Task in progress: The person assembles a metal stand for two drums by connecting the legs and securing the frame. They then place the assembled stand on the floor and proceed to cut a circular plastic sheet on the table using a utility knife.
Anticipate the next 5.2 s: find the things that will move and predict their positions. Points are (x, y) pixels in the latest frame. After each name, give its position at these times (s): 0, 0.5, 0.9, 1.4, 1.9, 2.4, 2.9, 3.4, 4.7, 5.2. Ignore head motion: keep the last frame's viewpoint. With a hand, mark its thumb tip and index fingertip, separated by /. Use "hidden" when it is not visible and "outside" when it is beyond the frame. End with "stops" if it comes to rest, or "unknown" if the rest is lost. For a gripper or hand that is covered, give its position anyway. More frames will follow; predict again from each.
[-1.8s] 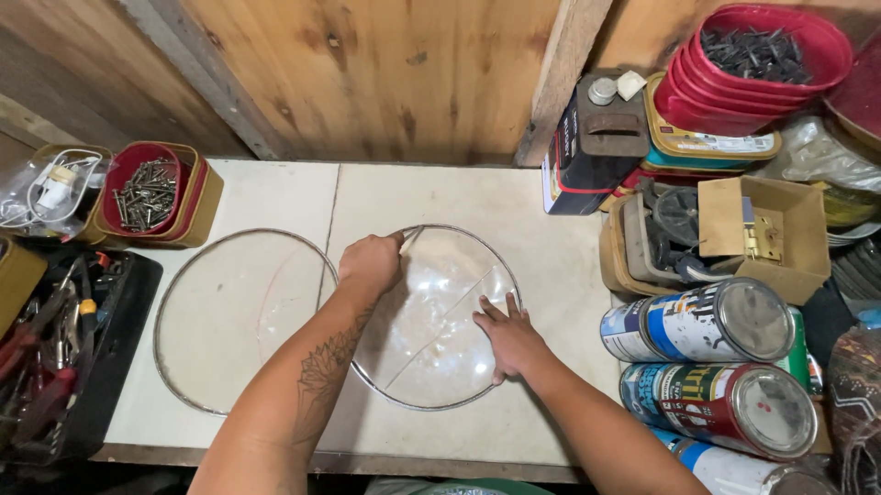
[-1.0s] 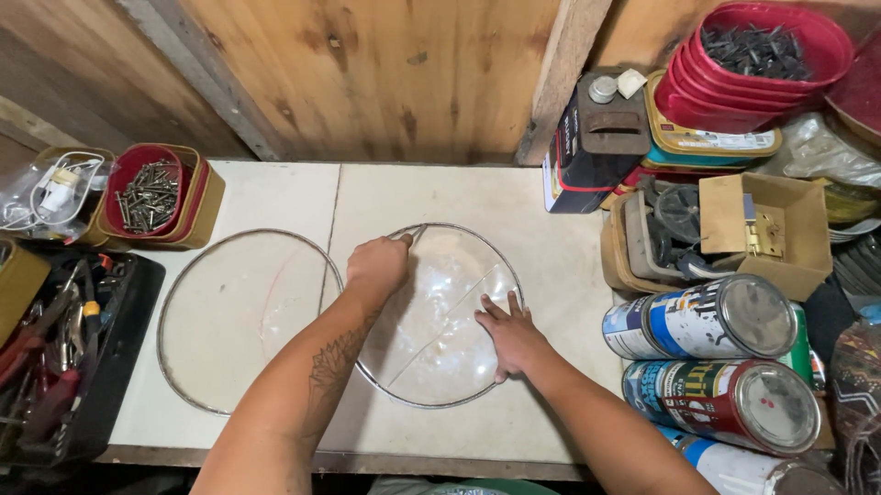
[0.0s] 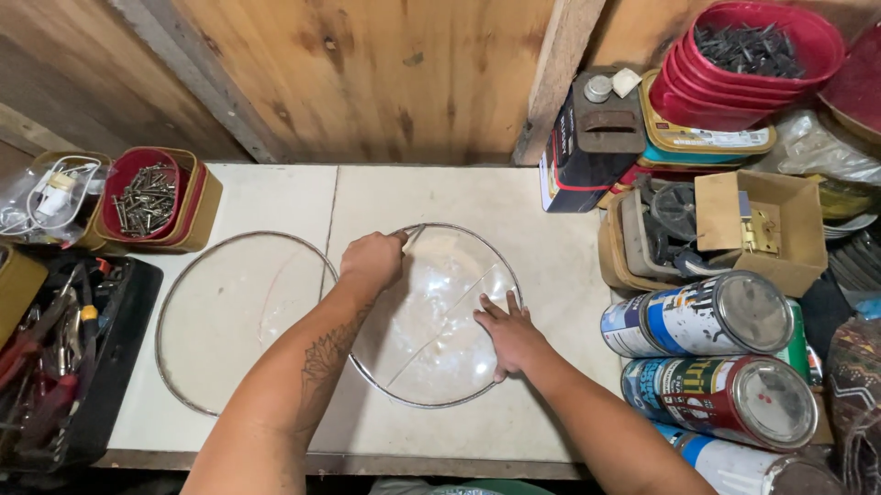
clear plastic drumhead with metal rim: (431, 315) (431, 315) (431, 329) stops
red-handled utility knife: (405, 245) (398, 248) (392, 264) (389, 268) (388, 264) (388, 263) (390, 268) (388, 258) (397, 264) (398, 263)
left hand: (395, 257)/(401, 246) (390, 262)/(394, 247) (385, 285)/(388, 271) (380, 287)/(386, 272) (384, 271)/(387, 266) (384, 272)/(387, 266) (381, 283)/(389, 270) (384, 267)/(387, 262) (392, 280)/(394, 273) (392, 279)/(395, 270)
right hand: (499, 383)/(477, 314) (503, 361)/(481, 312) (445, 371)/(444, 300) (431, 374)/(431, 315) (423, 360)/(430, 320) stops

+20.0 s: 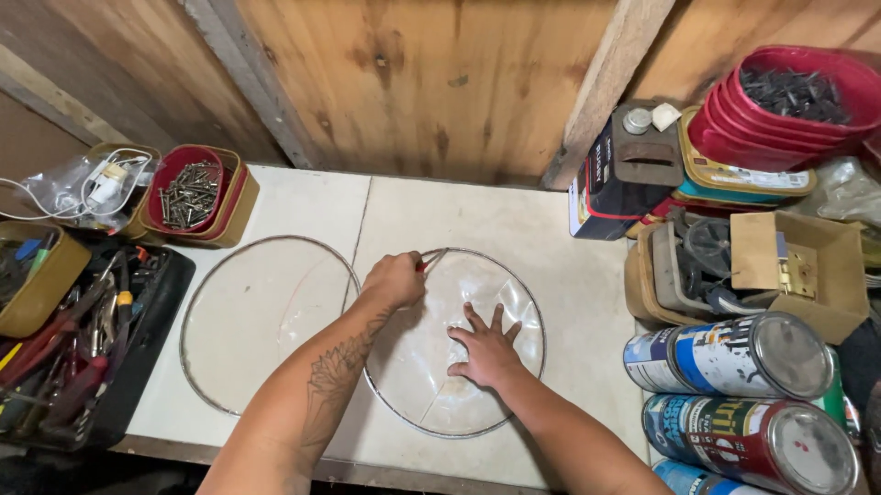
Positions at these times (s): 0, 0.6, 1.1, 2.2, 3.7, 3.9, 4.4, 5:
red-handled utility knife: (423, 265) (433, 269) (435, 264) (433, 265) (316, 355) (278, 375) (262, 384) hidden
left hand: (421, 275)/(423, 267) (425, 285)/(431, 278) (424, 283)/(432, 272) (429, 279)/(431, 267) (306, 358)/(307, 352) (261, 385)/(263, 369) (254, 378)/(251, 358) (263, 366)/(263, 340)
right hand: (450, 373)/(451, 334) (451, 373)/(451, 334) (451, 371)/(452, 332) (449, 370)/(451, 332) (449, 365)/(451, 327) (453, 365)/(458, 326) (520, 376)/(546, 348) (512, 392)/(551, 361)

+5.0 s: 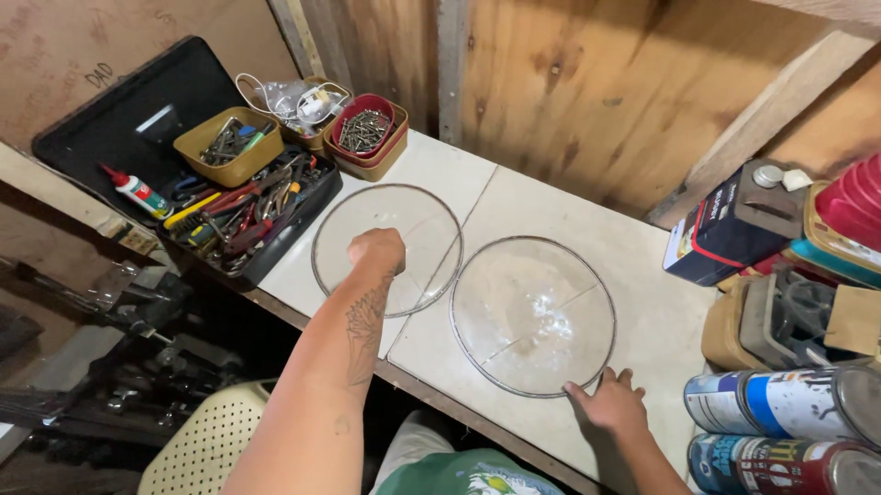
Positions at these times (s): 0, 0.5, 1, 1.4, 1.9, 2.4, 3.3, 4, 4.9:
clear plastic drumhead with metal rim: (533, 316) (529, 329) (525, 342) (535, 341) (530, 341) stops
red-handled utility knife: hidden hidden (399, 276) (423, 275) (419, 248) (529, 279) (554, 268) (539, 270) (546, 268)
left hand: (389, 269)/(390, 253) (389, 267)/(386, 254) (382, 284)/(382, 273) (407, 275)/(403, 275) (419, 264)/(410, 254) (525, 291)/(523, 279) (541, 274)/(540, 275) (526, 270)/(527, 272) (531, 272)/(533, 274)
right hand: (568, 381)/(609, 373) (573, 396)/(611, 374) (563, 410)/(603, 376) (515, 380)/(527, 323) (504, 363)/(523, 323) stops

